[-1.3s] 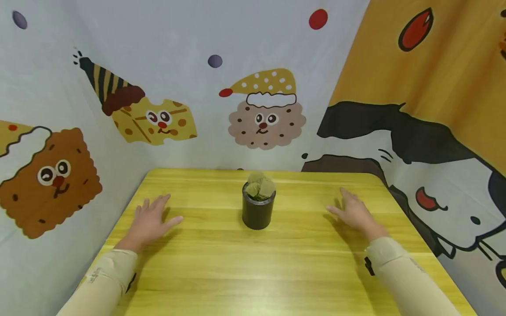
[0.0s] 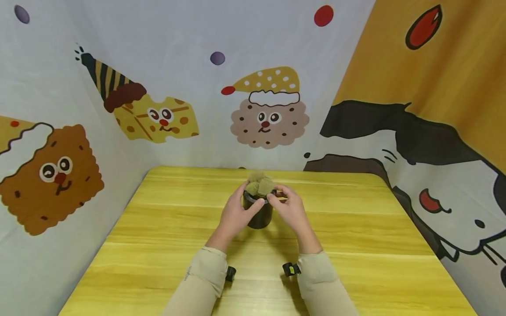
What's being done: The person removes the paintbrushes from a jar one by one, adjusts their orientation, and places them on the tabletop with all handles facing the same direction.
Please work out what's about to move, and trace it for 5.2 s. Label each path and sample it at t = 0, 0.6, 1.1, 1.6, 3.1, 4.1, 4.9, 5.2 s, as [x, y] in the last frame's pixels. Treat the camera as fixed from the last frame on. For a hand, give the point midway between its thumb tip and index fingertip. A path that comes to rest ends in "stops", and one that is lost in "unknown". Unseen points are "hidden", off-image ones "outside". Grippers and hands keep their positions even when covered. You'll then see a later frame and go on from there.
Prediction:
paintbrush with yellow handle: hidden hidden hidden hidden [262, 195] [264, 189] [292, 183] [294, 199]
right hand: [271, 191] [270, 191] [270, 191] [270, 191] [266, 190] [274, 177] [308, 172] [302, 186]

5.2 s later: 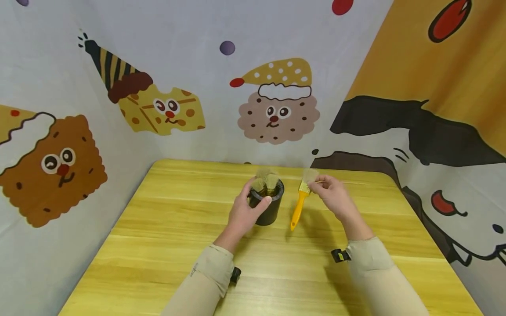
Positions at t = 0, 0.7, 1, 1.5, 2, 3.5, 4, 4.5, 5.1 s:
paintbrush with yellow handle: [302, 197] [289, 217] stops
right hand: [312, 184] [293, 203] stops

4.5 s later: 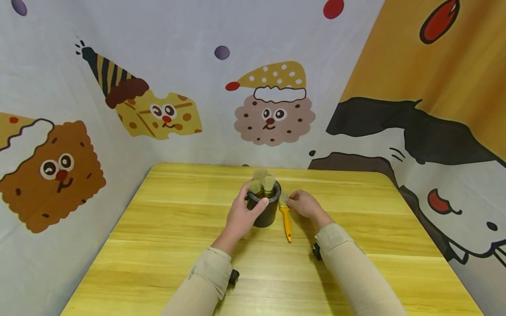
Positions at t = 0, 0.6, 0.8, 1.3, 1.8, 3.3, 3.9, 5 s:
right hand: [290, 201] [289, 201] [289, 201] [289, 201] [289, 201] [290, 186] [274, 184] [266, 191]

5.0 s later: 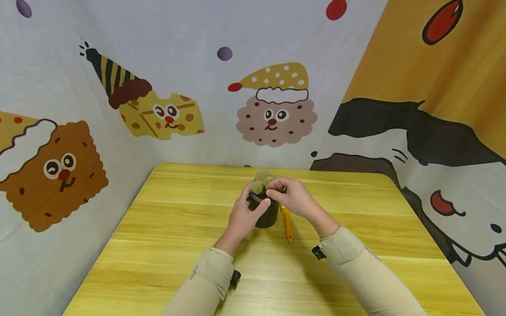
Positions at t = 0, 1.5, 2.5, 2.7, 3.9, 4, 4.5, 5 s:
paintbrush with yellow handle: hidden [272, 190] [311, 175] [316, 184] [307, 215] [306, 215] [301, 213] [299, 215]
right hand: [268, 192] [275, 177] [325, 155] [326, 165] [310, 192] [309, 192] [303, 192] [301, 195]

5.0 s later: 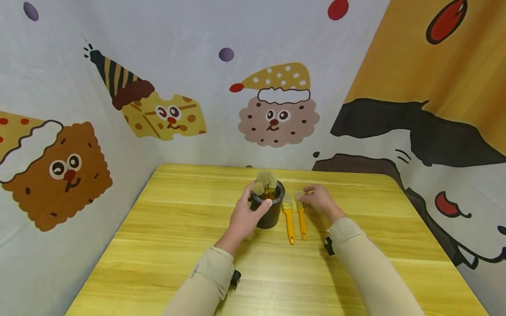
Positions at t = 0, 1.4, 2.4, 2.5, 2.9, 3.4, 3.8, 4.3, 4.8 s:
right hand: [302, 195] [301, 199] [301, 198] [301, 198] [302, 197] [302, 191] [290, 187] [278, 184] [275, 183]

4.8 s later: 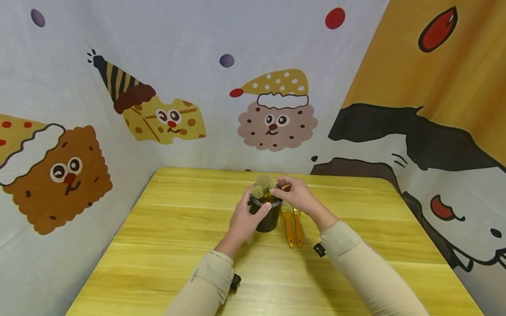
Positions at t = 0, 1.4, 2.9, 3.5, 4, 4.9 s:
paintbrush with yellow handle: hidden [273, 195] [277, 187] [284, 175] [309, 180] [311, 212]
right hand: [274, 186] [277, 187] [280, 171] [296, 160] [321, 162] [316, 192]

